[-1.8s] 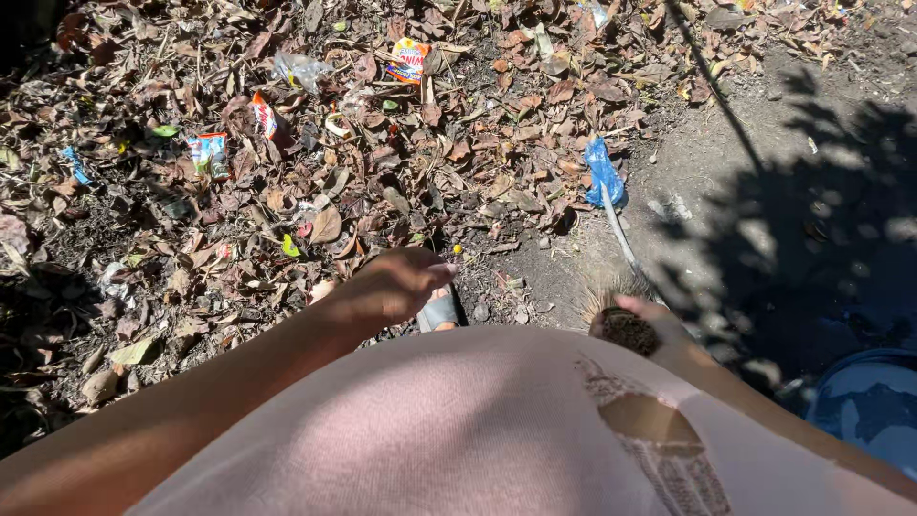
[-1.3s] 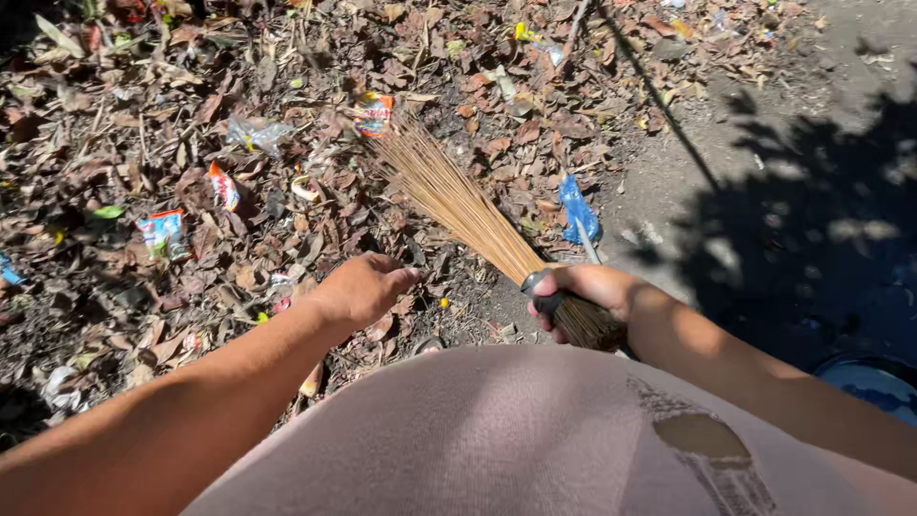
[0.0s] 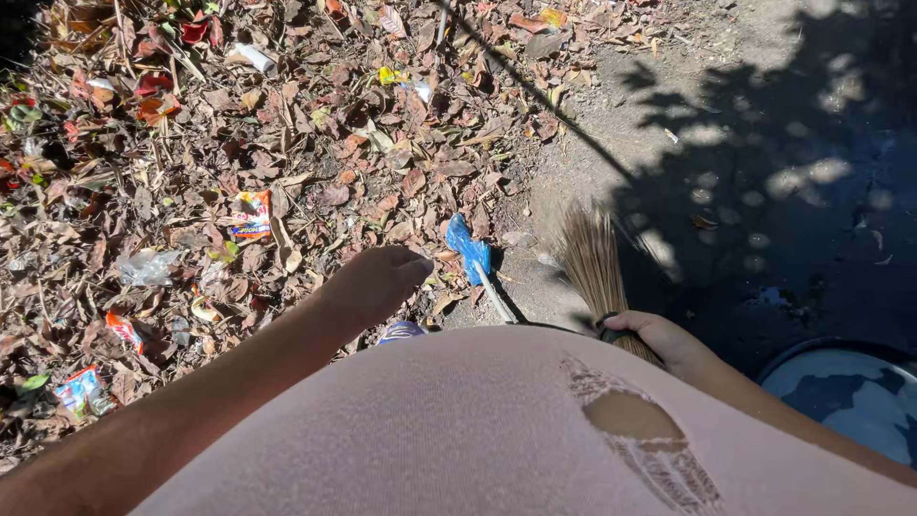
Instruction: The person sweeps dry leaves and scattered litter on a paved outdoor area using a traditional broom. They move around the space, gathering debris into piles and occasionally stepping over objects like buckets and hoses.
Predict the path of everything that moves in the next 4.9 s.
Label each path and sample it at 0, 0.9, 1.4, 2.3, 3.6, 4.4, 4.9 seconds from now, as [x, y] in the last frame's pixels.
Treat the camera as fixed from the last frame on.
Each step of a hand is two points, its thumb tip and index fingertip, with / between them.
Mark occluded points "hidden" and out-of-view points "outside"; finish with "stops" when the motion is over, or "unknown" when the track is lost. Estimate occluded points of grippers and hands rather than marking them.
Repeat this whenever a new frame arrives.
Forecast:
straw stick broom: [599, 280] [469, 76] [488, 79] outside outside outside outside
left hand: [430, 266]/[425, 271] [377, 41]/[381, 61] [405, 46]/[403, 66] outside/[516, 20] outside outside outside
right hand: [605, 319]/[598, 326] [509, 108]/[511, 128] [484, 83]/[486, 96] outside/[558, 14] outside outside outside

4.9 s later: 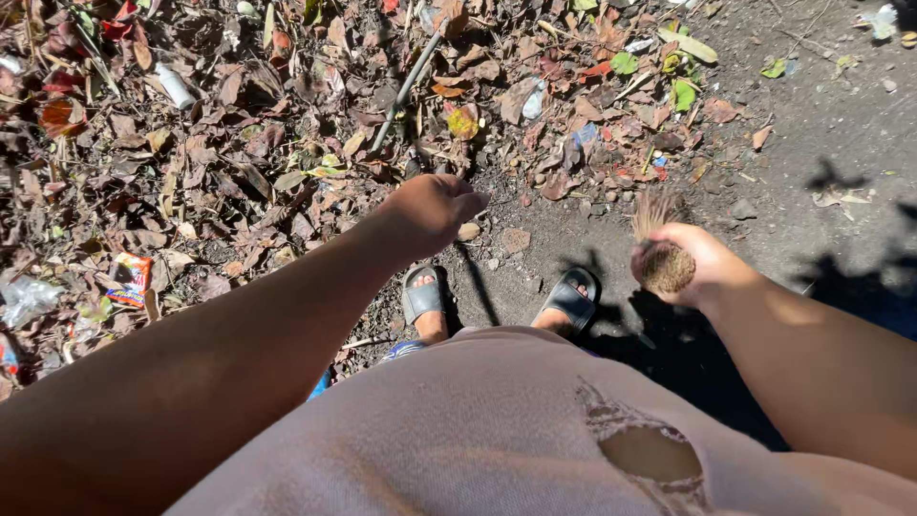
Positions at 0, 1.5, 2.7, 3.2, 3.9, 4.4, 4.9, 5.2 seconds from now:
straw stick broom: [659, 244] [889, 286] [766, 10] [876, 31] [764, 35] outside outside outside
left hand: [483, 202]/[478, 209] [668, 135]/[637, 136] [777, 11]/[738, 31] outside/[710, 12] outside outside outside outside
right hand: [649, 231]/[645, 239] [870, 283]/[861, 302] [801, 49]/[783, 62] [841, 39]/[839, 50] [731, 55]/[729, 62] outside outside outside

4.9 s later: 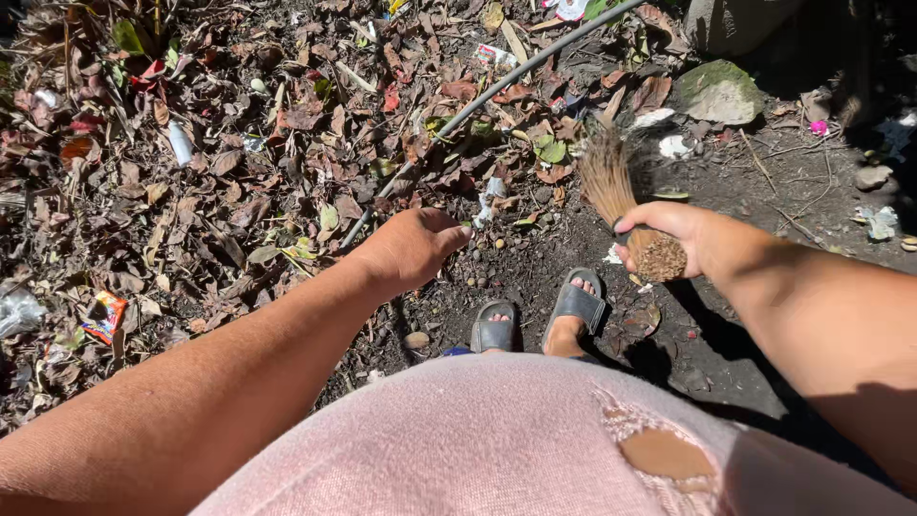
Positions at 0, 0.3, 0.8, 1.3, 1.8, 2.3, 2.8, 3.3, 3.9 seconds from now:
straw stick broom: [625, 204] [608, 204] [603, 126] outside outside outside outside outside outside
left hand: [467, 231]/[457, 232] [563, 151]/[542, 156] [528, 119]/[512, 130] outside outside outside outside outside outside
right hand: [617, 230]/[619, 240] [711, 254]/[673, 235] [631, 154]/[626, 157] outside outside outside outside outside outside

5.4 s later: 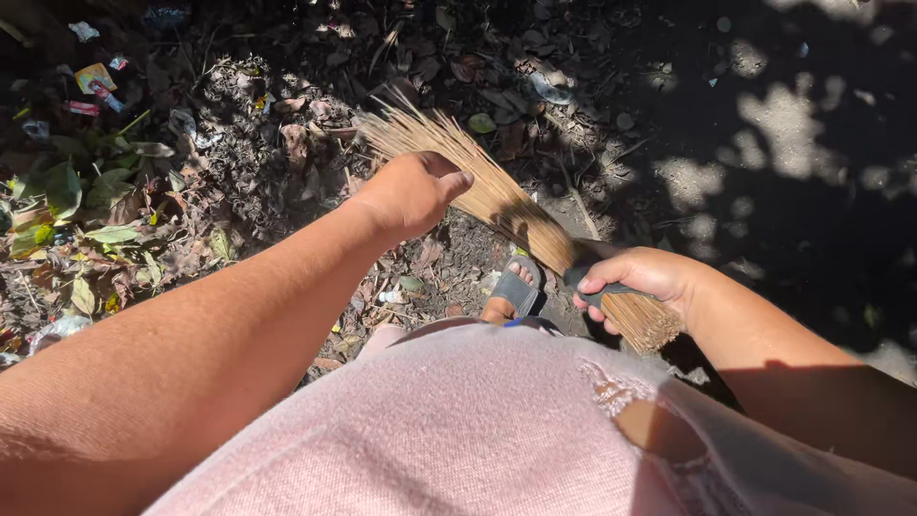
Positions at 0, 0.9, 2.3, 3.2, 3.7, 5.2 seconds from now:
straw stick broom: [523, 226] [644, 70] outside outside outside outside
left hand: [457, 190]/[454, 182] [476, 24]/[469, 39] outside outside outside outside
right hand: [594, 282]/[583, 280] [679, 95]/[668, 123] outside outside outside outside

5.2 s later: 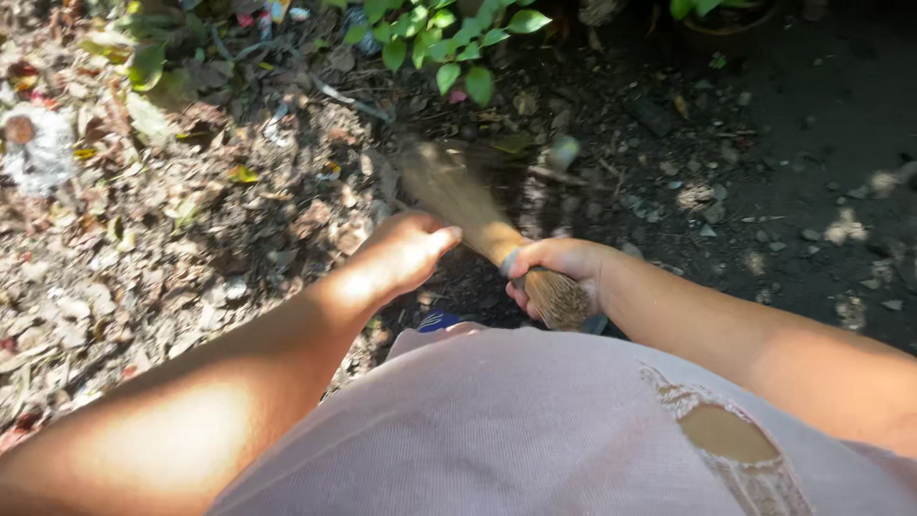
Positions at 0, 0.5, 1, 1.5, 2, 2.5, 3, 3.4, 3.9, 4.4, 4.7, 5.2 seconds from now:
straw stick broom: [487, 232] [724, 213] [681, 138] [491, 72] [548, 11] outside outside [653, 10] outside outside [576, 81] [301, 27]
small pale green cup: [563, 151] [636, 126] [452, 62] [379, 151] [352, 185] stops
left hand: [458, 232]/[454, 241] [599, 172]/[572, 175] [567, 126]/[551, 137] [469, 47]/[463, 71] [354, 58]/[359, 84] [397, 14]/[399, 50] outside outside/[667, 15] [822, 33]/[802, 57] [819, 28]/[797, 57] [739, 61]/[725, 86] [592, 95]/[592, 126]
right hand: [518, 267]/[514, 269] [701, 229]/[701, 243] [762, 176]/[729, 156] [548, 80]/[525, 86] [529, 4]/[531, 18] outside outside outside outside outside [560, 24]/[568, 31] [366, 30]/[367, 27]

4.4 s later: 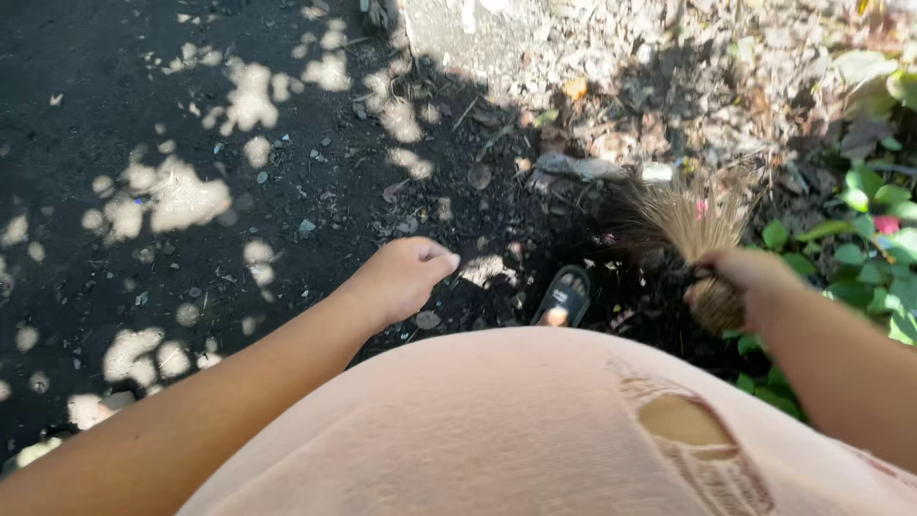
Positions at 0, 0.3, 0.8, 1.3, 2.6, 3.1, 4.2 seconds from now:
straw stick broom: [705, 251] [568, 229] [772, 78] [596, 118] outside outside outside
left hand: [457, 258]/[453, 267] [481, 206]/[476, 218] [537, 99]/[522, 117] [542, 62]/[528, 81] outside outside outside
right hand: [701, 263]/[696, 275] [617, 248]/[608, 257] [735, 131]/[739, 142] [619, 120]/[616, 136] [490, 5]/[484, 22] outside outside

